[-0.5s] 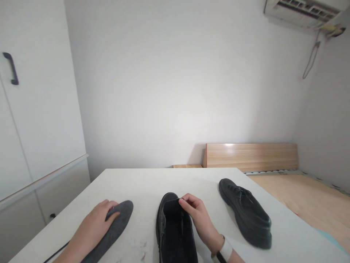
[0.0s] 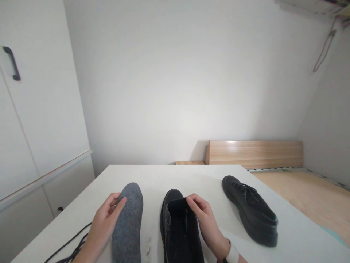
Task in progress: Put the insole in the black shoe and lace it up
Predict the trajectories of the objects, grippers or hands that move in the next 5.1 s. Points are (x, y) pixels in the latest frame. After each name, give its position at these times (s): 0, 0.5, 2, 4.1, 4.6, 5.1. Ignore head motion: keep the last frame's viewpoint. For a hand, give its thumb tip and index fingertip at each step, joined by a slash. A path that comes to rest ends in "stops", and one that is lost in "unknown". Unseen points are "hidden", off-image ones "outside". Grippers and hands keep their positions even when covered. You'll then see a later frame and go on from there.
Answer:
black leather shoe: (180, 228) (179, 216) (178, 218) (178, 211) (178, 212) (170, 207)
gray insole: (128, 225) hidden (170, 215) hidden hidden hidden
right hand: (187, 198)/(186, 209) (189, 197)/(188, 211) (200, 245)/(208, 262) (177, 249)/(181, 252) (175, 251)/(178, 255) (175, 240)/(174, 236)

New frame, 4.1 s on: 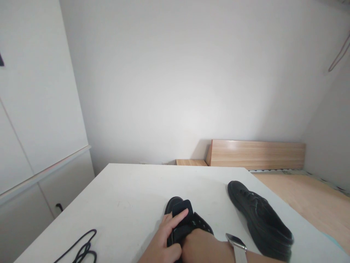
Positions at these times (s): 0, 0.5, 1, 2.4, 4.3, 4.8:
black shoelace: (83, 249) (83, 249) (83, 249) (151, 241) (170, 198) (170, 214)
left hand: (172, 256)/(187, 213) (172, 254)/(188, 213) (174, 248)/(185, 213) (154, 232)/(149, 238) (63, 199)/(56, 191) (84, 184)/(86, 177)
right hand: outside outside (184, 261)/(182, 257) outside/(144, 248) (275, 192)/(276, 190) (251, 189)/(249, 184)

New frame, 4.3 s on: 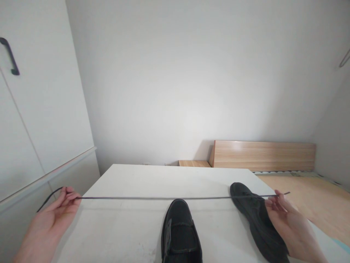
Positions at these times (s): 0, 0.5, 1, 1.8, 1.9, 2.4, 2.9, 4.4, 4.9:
black leather shoe: (180, 234) (180, 234) (180, 234) (180, 234) (180, 234) (180, 234) (180, 234) (184, 224) (181, 230)
black shoelace: (170, 198) (169, 214) (174, 211) (172, 211) (172, 211) (171, 212) (172, 212) (190, 202) (184, 203)
left hand: (70, 197)/(64, 189) (89, 183)/(90, 176) (157, 219)/(156, 223) (159, 221)/(163, 222) (158, 221)/(163, 223) (157, 222)/(162, 225) (162, 226)/(168, 227) (175, 221)/(180, 227) (178, 211)/(180, 213)
right hand: (278, 195)/(280, 192) (251, 190)/(250, 186) (200, 225)/(198, 233) stops

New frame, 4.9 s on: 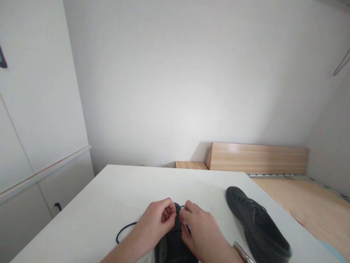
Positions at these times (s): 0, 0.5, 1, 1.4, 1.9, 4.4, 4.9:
black leather shoe: (174, 241) (174, 241) (174, 241) (177, 243) (180, 233) (175, 233) (175, 233)
black shoelace: (180, 210) (179, 207) (177, 206) (203, 191) (201, 183) (179, 229) (179, 229)
left hand: (173, 218)/(175, 221) (177, 203)/(173, 202) (165, 206)/(163, 209) (180, 207)/(179, 224) (199, 254)/(191, 234) (154, 236)/(161, 246) (158, 234)/(162, 248)
right hand: (189, 224)/(181, 226) (177, 208)/(176, 209) (190, 203)/(188, 208) (233, 154)/(242, 153) (217, 134)/(233, 128) (198, 239)/(194, 244) (197, 238)/(191, 243)

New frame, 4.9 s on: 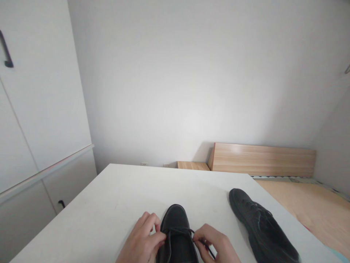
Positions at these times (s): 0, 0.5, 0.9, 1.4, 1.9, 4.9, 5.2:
black leather shoe: (177, 235) (177, 236) (178, 233) (179, 254) (179, 254) (179, 237) (188, 259)
black shoelace: (180, 231) (182, 233) (185, 234) (197, 239) (197, 216) (180, 232) (185, 232)
left hand: (159, 236)/(163, 250) (168, 252)/(175, 244) (167, 243)/(175, 240) (161, 187)/(169, 192) (201, 191)/(203, 197) (164, 251)/(173, 258) (175, 224)/(181, 235)
right hand: (199, 241)/(193, 246) (190, 248)/(184, 237) (196, 239)/(185, 242) (243, 176)/(237, 178) (204, 183)/(202, 182) unknown

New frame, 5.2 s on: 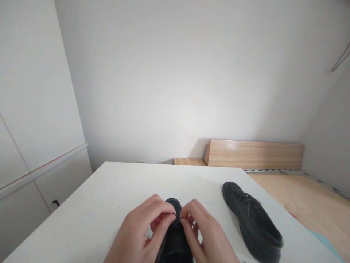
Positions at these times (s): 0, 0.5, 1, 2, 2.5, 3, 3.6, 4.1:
black shoelace: (178, 222) (189, 220) (186, 214) hidden hidden (174, 230) (178, 230) hidden
left hand: (168, 215)/(174, 225) (189, 205)/(191, 209) (185, 211)/(186, 207) unknown
right hand: (188, 221)/(182, 226) (194, 204)/(189, 209) (186, 209)/(186, 213) unknown

